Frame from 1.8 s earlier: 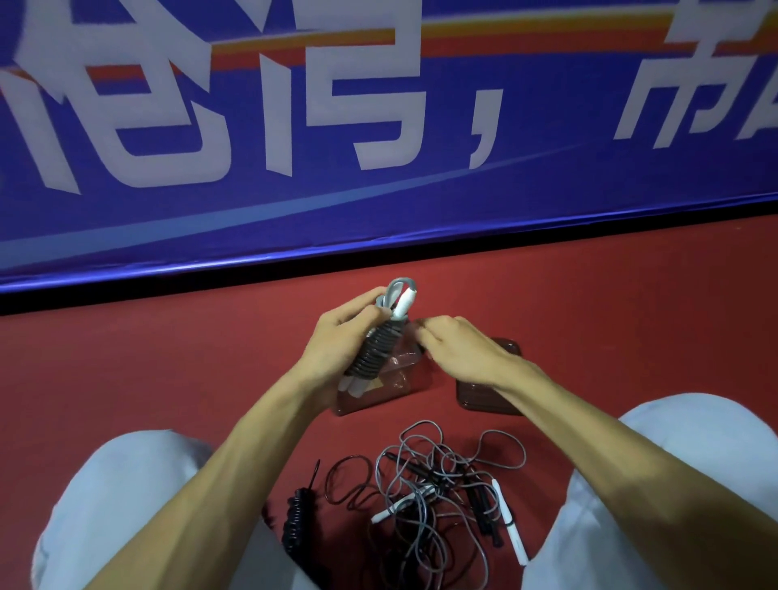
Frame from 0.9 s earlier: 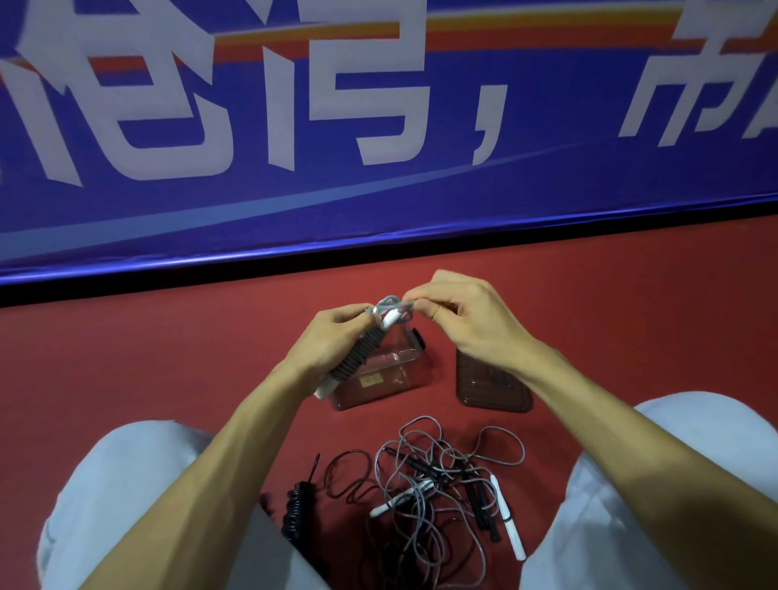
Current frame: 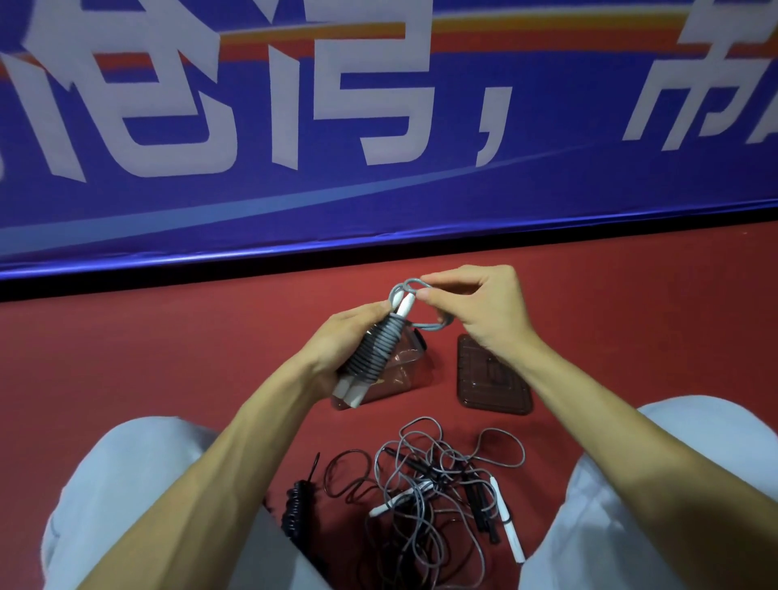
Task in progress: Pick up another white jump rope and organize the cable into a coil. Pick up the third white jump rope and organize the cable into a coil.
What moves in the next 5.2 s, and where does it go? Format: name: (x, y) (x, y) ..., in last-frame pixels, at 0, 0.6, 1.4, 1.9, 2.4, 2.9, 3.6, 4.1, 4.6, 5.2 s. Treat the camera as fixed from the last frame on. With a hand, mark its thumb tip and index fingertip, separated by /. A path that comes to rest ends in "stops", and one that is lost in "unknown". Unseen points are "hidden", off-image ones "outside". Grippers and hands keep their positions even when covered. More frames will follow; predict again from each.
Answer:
white jump rope with grey cable: (378, 344) (383, 344) (390, 350) (393, 334) (391, 340) (384, 360) (302, 438) (281, 494) (262, 545) (273, 504)
white jump rope with grey cable: (427, 487) (427, 487) (427, 487) (427, 487) (427, 487) (427, 487) (427, 487) (410, 505) (404, 497) (390, 396)
left hand: (395, 302)/(411, 312) (395, 290)/(406, 322) (405, 295)/(421, 311) (405, 324)/(411, 334) (396, 338)/(397, 329) (396, 331)/(410, 319) (315, 447)/(307, 450) unknown
right hand: (418, 292)/(421, 277) (416, 302)/(412, 297) (414, 303)/(415, 303) (407, 327)/(400, 311) (432, 287)/(426, 295) (460, 273)/(452, 279) (350, 381)/(346, 380) (359, 490)/(355, 498) (362, 485)/(354, 479) (388, 349)/(375, 355)

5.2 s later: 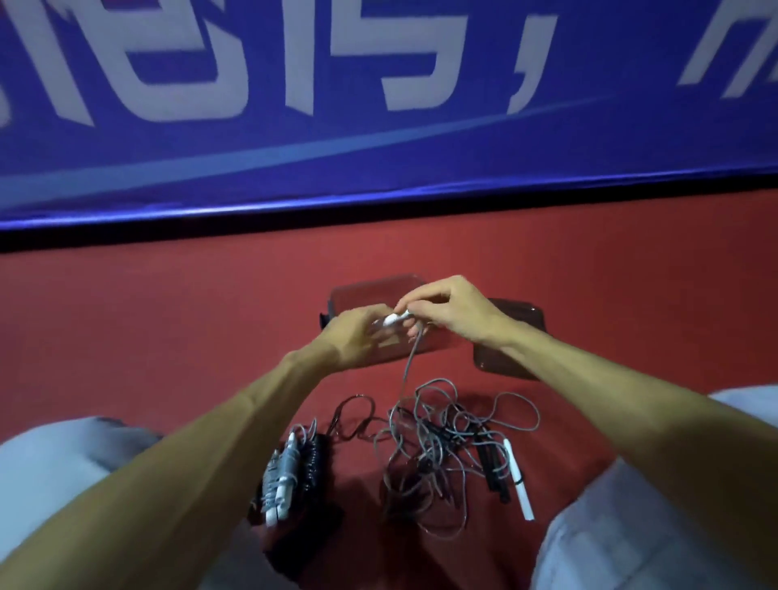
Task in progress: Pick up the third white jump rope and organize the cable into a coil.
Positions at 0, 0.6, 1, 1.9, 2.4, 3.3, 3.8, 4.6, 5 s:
white jump rope with grey cable: (411, 359) (450, 304) (455, 295) (387, 268) (334, 252) (401, 284) (407, 280) (341, 234) (335, 260)
left hand: (397, 335)/(397, 335) (416, 239)/(426, 248) (382, 246)/(377, 260) (399, 236)/(402, 242) (325, 219)/(333, 222) (420, 295)/(422, 297) (430, 283)/(430, 291) (329, 188)/(336, 193) (344, 236)/(346, 230)
right hand: (411, 310)/(398, 317) (438, 263)/(438, 289) (467, 258)/(459, 253) (469, 218)/(449, 225) (403, 298)/(396, 298) (485, 199)/(482, 201) (491, 200)/(474, 208) (408, 339)/(403, 325) (424, 283)/(413, 290)

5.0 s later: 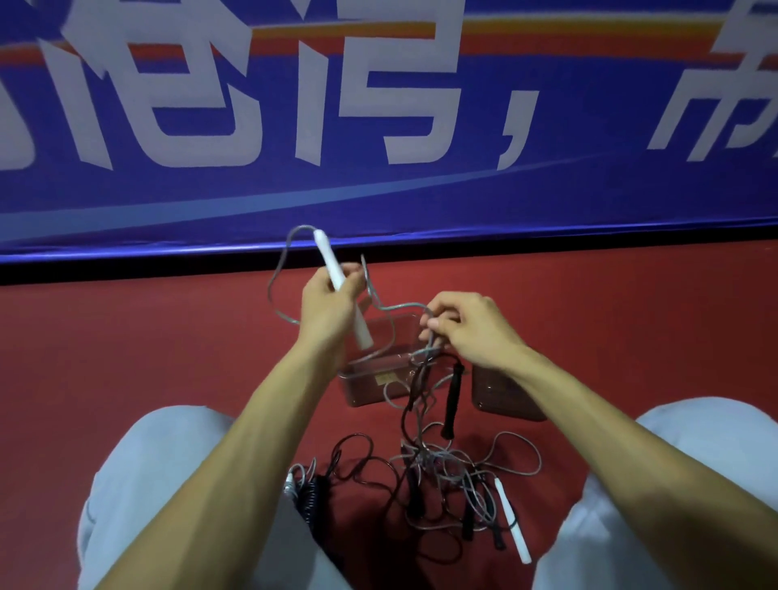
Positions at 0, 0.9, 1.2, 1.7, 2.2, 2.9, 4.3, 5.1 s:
white jump rope with grey cable: (350, 298) (426, 354) (435, 336) (382, 297) (356, 274) (415, 311) (357, 278) (421, 327)
left hand: (360, 277)/(362, 271) (429, 374)/(422, 378) (452, 350)/(452, 352) (387, 262)/(389, 264) (345, 240)/(352, 240) (435, 317)/(432, 323) (343, 244)/(355, 247) (439, 331)/(435, 336)
right hand: (432, 321)/(423, 328) (499, 255)/(494, 258) (483, 251)/(477, 254) (416, 327)/(430, 349) (411, 339)/(409, 350) (464, 267)/(453, 282) (414, 345)/(415, 349) (492, 251)/(472, 263)

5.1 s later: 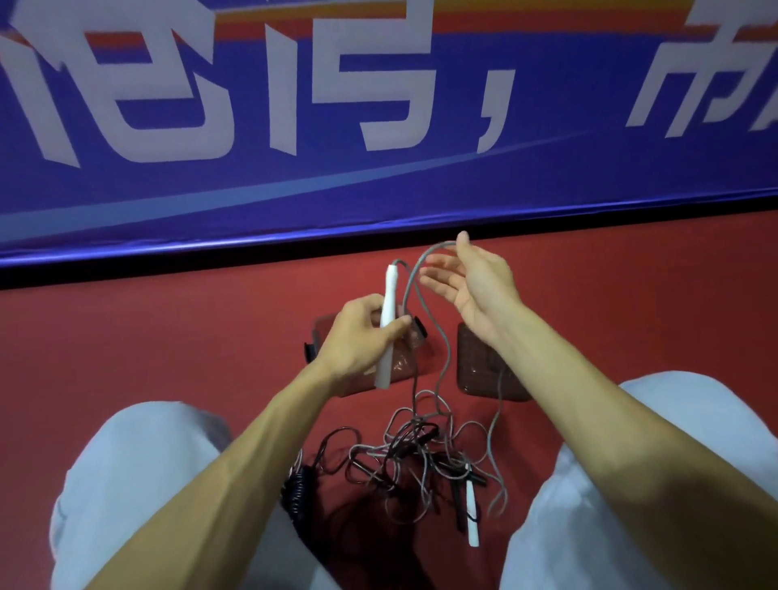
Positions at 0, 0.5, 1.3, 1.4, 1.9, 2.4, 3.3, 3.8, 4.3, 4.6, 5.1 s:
white jump rope with grey cable: (390, 314) (322, 264) (394, 321) (398, 325) (407, 329) (353, 282) (373, 303) (403, 339) (356, 291) (324, 270) (372, 308)
left hand: (408, 317)/(403, 322) (312, 227)/(313, 231) (411, 335)/(411, 337) (414, 340)/(414, 345) (419, 344)/(418, 347) (350, 241)/(353, 239) (384, 308)/(389, 315) (410, 356)/(410, 366) (354, 253)/(360, 257) (312, 235)/(319, 231) (385, 306)/(393, 303)
right hand: (457, 235)/(439, 247) (373, 368)/(367, 361) (438, 241)/(437, 235) (452, 235)/(451, 230) (449, 252)/(448, 248) (405, 344)/(378, 338) (424, 242)/(423, 241) (455, 232)/(449, 233) (393, 361)/(379, 361) (395, 304)/(382, 308) (418, 256)/(413, 259)

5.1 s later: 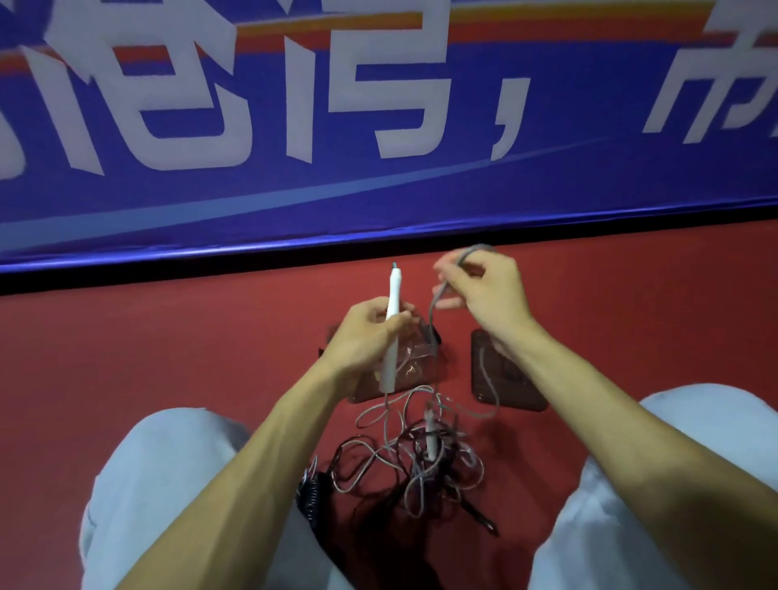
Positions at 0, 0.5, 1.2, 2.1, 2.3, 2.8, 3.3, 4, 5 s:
white jump rope with grey cable: (394, 316) (406, 323) (374, 326) (413, 307) (414, 320) (430, 313) (436, 292) (334, 242) (451, 345)
left hand: (407, 314)/(414, 312) (421, 324)/(424, 331) (369, 281)/(374, 289) (406, 317)/(413, 307) (415, 322)/(420, 312) (423, 341)/(429, 334) (415, 316)/(410, 315) (362, 249)/(361, 256) (445, 333)/(409, 359)
right hand: (441, 265)/(437, 268) (471, 230)/(455, 247) (418, 328)/(410, 331) (432, 262)/(432, 299) (422, 289)/(445, 321) (446, 265)/(449, 301) (478, 229)/(476, 272) (396, 342)/(402, 356) (453, 296)/(488, 311)

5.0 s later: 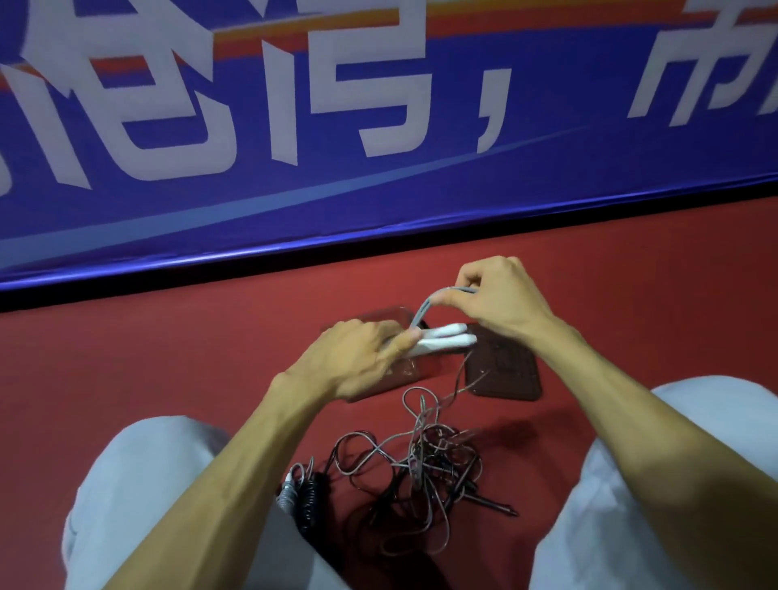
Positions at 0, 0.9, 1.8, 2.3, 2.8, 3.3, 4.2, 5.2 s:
white jump rope with grey cable: (428, 341) (357, 282) (424, 353) (436, 341) (390, 279) (391, 315) (419, 296) (391, 335)
left hand: (420, 329)/(388, 357) (329, 282)/(337, 307) (405, 324)/(385, 351) (415, 366)/(424, 333) (376, 293)/(391, 300) (376, 332)/(371, 334) (397, 326)/(409, 324) (381, 352)/(374, 337)
right hand: (427, 293)/(463, 305) (409, 371)/(405, 370) (417, 307)/(428, 325) (435, 304)/(445, 317) (421, 355)/(432, 364) (421, 322)/(421, 333) (455, 252)/(450, 267) (420, 335)/(408, 332)

